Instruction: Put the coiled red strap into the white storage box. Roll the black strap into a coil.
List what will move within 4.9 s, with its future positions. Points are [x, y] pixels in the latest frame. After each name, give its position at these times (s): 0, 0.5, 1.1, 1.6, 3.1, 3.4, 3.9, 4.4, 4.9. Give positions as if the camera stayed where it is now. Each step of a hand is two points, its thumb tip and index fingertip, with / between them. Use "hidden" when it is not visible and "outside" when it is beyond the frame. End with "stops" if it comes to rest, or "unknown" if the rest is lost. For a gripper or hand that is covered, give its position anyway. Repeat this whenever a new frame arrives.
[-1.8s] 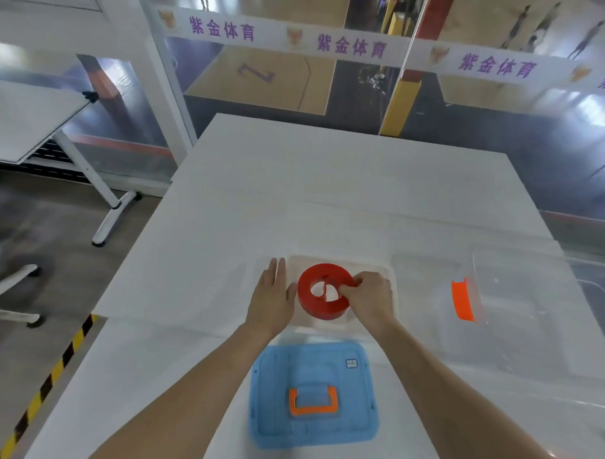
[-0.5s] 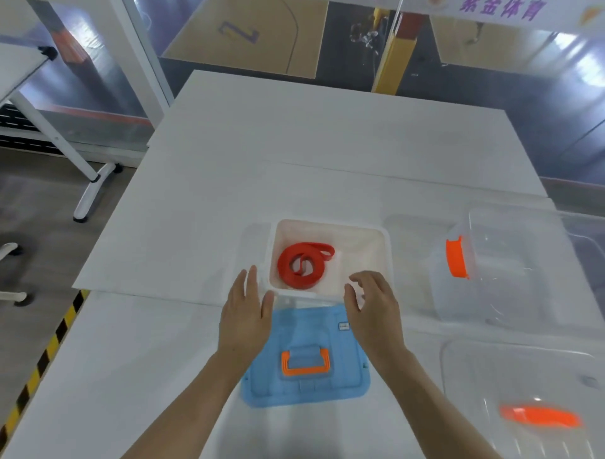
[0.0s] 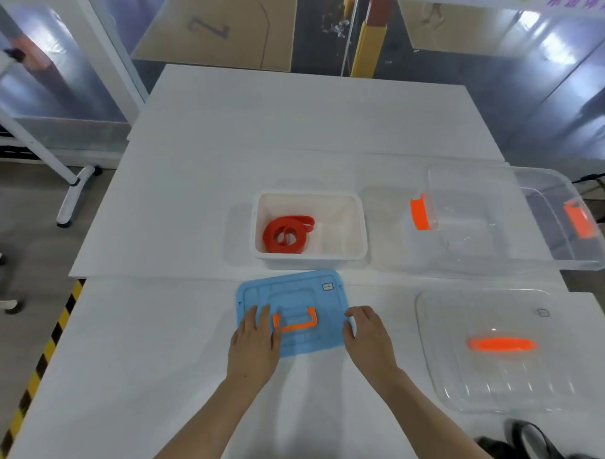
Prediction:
black strap: [525, 443] [525, 443] [525, 443] outside outside outside outside outside outside
left hand: [276, 327]/[264, 306] [386, 381]/[375, 347] outside outside outside outside outside outside outside
right hand: [347, 323]/[347, 314] [435, 395]/[435, 384] outside outside outside outside outside outside outside

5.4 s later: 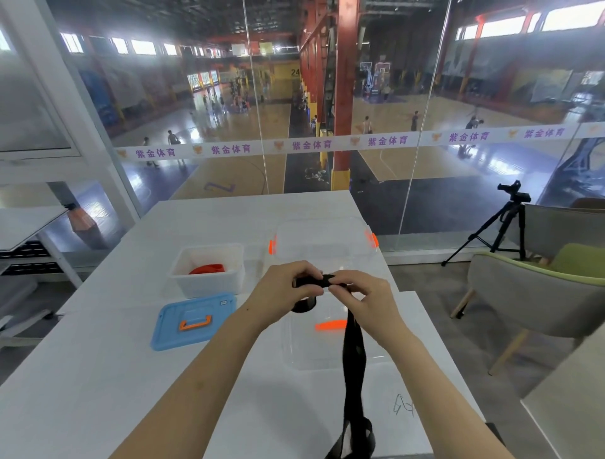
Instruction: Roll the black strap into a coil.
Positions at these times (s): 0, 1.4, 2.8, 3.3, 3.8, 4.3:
black strap: [352, 341] [340, 320] [338, 308] [343, 287] [339, 289] [339, 273]
left hand: [319, 287]/[322, 281] [311, 262]/[318, 253] [336, 285]/[333, 277] [330, 266]/[339, 253] [333, 272]/[344, 265] [324, 256]/[334, 247]
right hand: [334, 286]/[330, 281] [340, 298]/[344, 291] [345, 292]/[349, 281] [358, 286]/[361, 274] [350, 279]/[350, 264] [357, 282]/[361, 268]

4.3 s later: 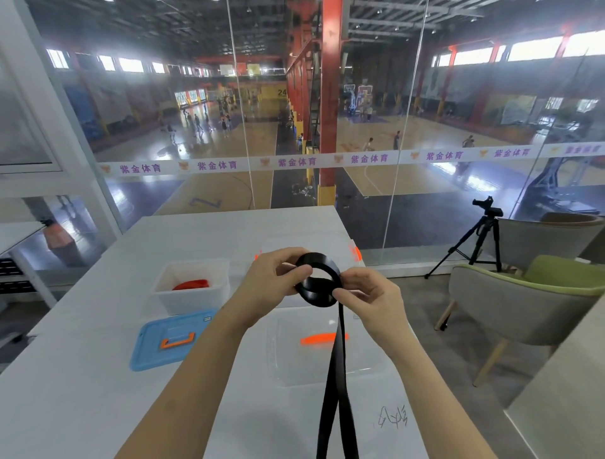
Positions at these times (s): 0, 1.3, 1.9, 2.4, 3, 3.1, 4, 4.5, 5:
black strap: [320, 284] [319, 279] [324, 288] [326, 290] [323, 292] [322, 289] [324, 289] [331, 296] [328, 300]
left hand: [305, 268]/[315, 259] [308, 263]/[310, 253] [313, 275]/[318, 266] [309, 286]/[313, 264] [317, 282]/[323, 272] [314, 278]/[320, 268] [313, 277]/[319, 269] [316, 294]/[319, 270] [318, 292]/[322, 280]
right hand: [337, 292]/[341, 278] [335, 286]/[341, 272] [337, 283]/[337, 267] [344, 290]/[345, 275] [344, 295]/[344, 271] [346, 299]/[341, 279] [347, 295]/[342, 280] [345, 301]/[342, 288] [341, 309]/[339, 289]

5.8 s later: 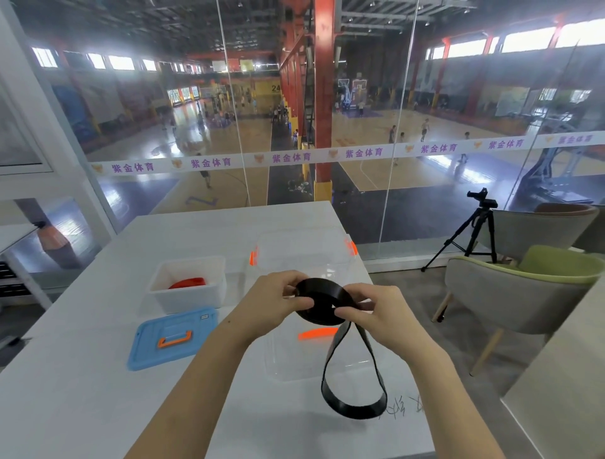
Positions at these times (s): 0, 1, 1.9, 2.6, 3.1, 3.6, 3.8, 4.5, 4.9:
black strap: [325, 304] [329, 313] [335, 314] [336, 316] [336, 315] [338, 310] [341, 320] [341, 311] [337, 313]
left hand: [310, 300]/[316, 285] [314, 306]/[324, 302] [321, 313]/[328, 294] [316, 313]/[323, 291] [316, 310]/[325, 296] [314, 301]/[323, 293] [323, 319]/[328, 295] [321, 308]/[323, 287] [316, 300]/[325, 297]
right hand: [340, 309]/[335, 299] [341, 320]/[337, 300] [353, 324]/[348, 304] [352, 320]/[347, 306] [351, 317]/[347, 300] [357, 313]/[352, 296] [352, 319]/[349, 308] [354, 310]/[357, 297] [355, 307]/[356, 290]

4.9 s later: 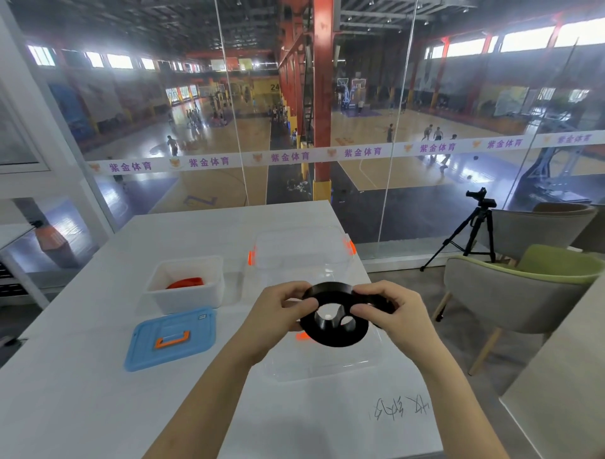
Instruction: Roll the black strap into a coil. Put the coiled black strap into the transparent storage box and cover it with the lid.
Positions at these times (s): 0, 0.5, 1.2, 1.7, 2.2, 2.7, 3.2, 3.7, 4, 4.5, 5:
black strap: [335, 314] [307, 332] [254, 280] [265, 260] [281, 244] [282, 245] [275, 265] [276, 269] stops
left hand: [313, 301]/[322, 298] [295, 315]/[304, 308] [243, 276]/[253, 271] [252, 258]/[259, 256] [269, 242]/[274, 247] [261, 245]/[254, 239] [264, 249]/[253, 242] [264, 251]/[253, 241] [263, 249]/[251, 239] [278, 285]/[270, 272] [284, 336]/[269, 324]
right hand: [352, 308]/[354, 291] [318, 313]/[319, 302] [278, 274]/[274, 259] [280, 266]/[280, 252] [291, 246]/[291, 242] [288, 245]/[290, 245] [283, 267]/[286, 267] [281, 268]/[288, 268] [286, 256]/[290, 256] [317, 271]/[316, 265] [349, 323]/[353, 311]

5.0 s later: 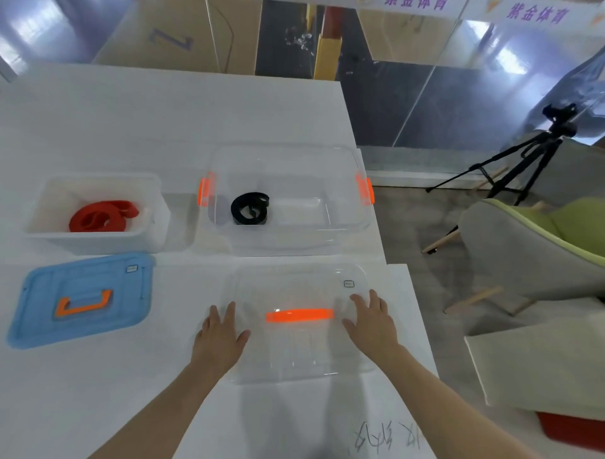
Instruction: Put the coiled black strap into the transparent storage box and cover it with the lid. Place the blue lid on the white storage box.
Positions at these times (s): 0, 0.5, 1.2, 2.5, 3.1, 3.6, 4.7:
transparent lid with orange handle: [300, 317] [297, 321] [294, 258] [288, 187] [292, 184] stops
blue lid with orange handle: [82, 299] [82, 299] [82, 299] [82, 299] [82, 299] [82, 299] [58, 300]
left hand: [248, 327]/[227, 302] [257, 347]/[225, 308] [243, 278]/[210, 247] [247, 205]/[222, 178] [209, 250]/[191, 222] [68, 311]/[58, 285] [16, 334]/outside
right hand: [344, 319]/[352, 296] [335, 336]/[353, 309] [339, 279]/[371, 243] [326, 194]/[343, 177] [260, 238]/[264, 222] [122, 298]/[131, 281] [80, 325]/[106, 298]

